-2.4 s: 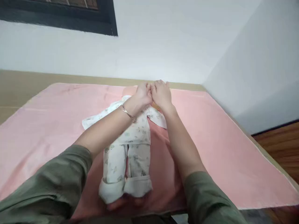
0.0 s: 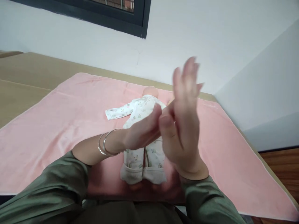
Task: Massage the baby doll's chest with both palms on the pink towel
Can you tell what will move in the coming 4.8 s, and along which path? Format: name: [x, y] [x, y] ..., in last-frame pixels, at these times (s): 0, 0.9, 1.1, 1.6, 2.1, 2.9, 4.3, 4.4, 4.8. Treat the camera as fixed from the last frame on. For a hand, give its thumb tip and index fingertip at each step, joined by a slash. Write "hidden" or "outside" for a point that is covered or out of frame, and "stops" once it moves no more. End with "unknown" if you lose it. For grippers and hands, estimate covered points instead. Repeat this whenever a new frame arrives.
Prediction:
right hand: [162, 111]/[168, 60] [141, 126]/[155, 75] [173, 122]/[174, 66] [137, 143]/[146, 86] [165, 108]/[159, 82] [151, 104]/[150, 98] [149, 106]/[153, 102] [150, 105]/[153, 102] [150, 105]/[153, 106]

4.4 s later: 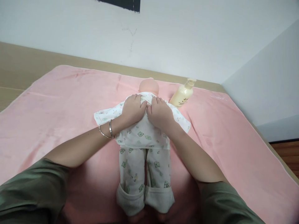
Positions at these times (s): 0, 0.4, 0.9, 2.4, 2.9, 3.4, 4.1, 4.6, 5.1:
right hand: [149, 103]/[153, 98] [150, 103]/[153, 104] [149, 104]/[152, 102] [150, 101]/[153, 96] [150, 101]/[152, 98] [150, 104]/[148, 101] [150, 101]/[151, 98] [150, 104]/[150, 99] [148, 107]/[150, 104]

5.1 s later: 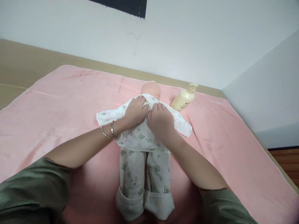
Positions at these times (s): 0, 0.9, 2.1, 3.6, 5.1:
left hand: [146, 104]/[148, 106] [145, 104]/[147, 99] [151, 112]/[153, 105] [148, 108]/[149, 112] [148, 107]/[150, 103]
right hand: [150, 110]/[152, 107] [153, 106]/[150, 100] [154, 104]/[154, 102] [153, 104]/[153, 103] [152, 105]/[148, 97]

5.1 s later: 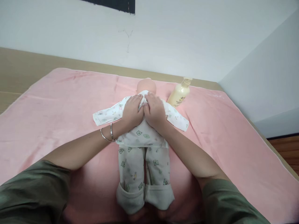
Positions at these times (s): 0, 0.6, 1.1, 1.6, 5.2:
right hand: [147, 102]/[143, 93] [156, 94]/[152, 82] [179, 80]/[193, 59] [178, 86]/[177, 78] [168, 104]/[160, 35]

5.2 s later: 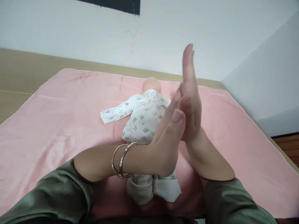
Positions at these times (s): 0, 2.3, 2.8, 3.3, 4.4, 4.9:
right hand: [188, 99]/[179, 38] [163, 132]/[149, 73] [150, 102]/[144, 91] [149, 104]/[144, 96] [150, 109]/[155, 97] [152, 104]/[150, 92]

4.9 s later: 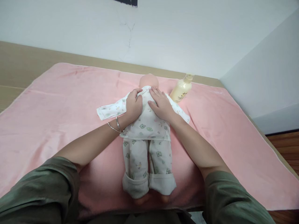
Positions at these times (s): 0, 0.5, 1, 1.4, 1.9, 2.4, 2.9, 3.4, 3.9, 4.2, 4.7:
left hand: [139, 96]/[143, 91] [139, 94]/[143, 91] [143, 95]/[142, 88] [148, 100]/[148, 95] [146, 106]/[145, 101] [147, 100]/[144, 95] [145, 91]/[141, 97] [148, 97]/[144, 101] [146, 95]/[145, 96] [147, 95]/[144, 96] [147, 99]/[146, 102]
right hand: [149, 100]/[147, 89] [144, 105]/[140, 94] [149, 97]/[154, 85] [152, 99]/[155, 94] [154, 94]/[155, 93] [151, 96]/[155, 90] [151, 99]/[155, 95] [153, 97]/[156, 94] [150, 98]/[156, 90] [150, 98]/[155, 91] [153, 98]/[155, 97]

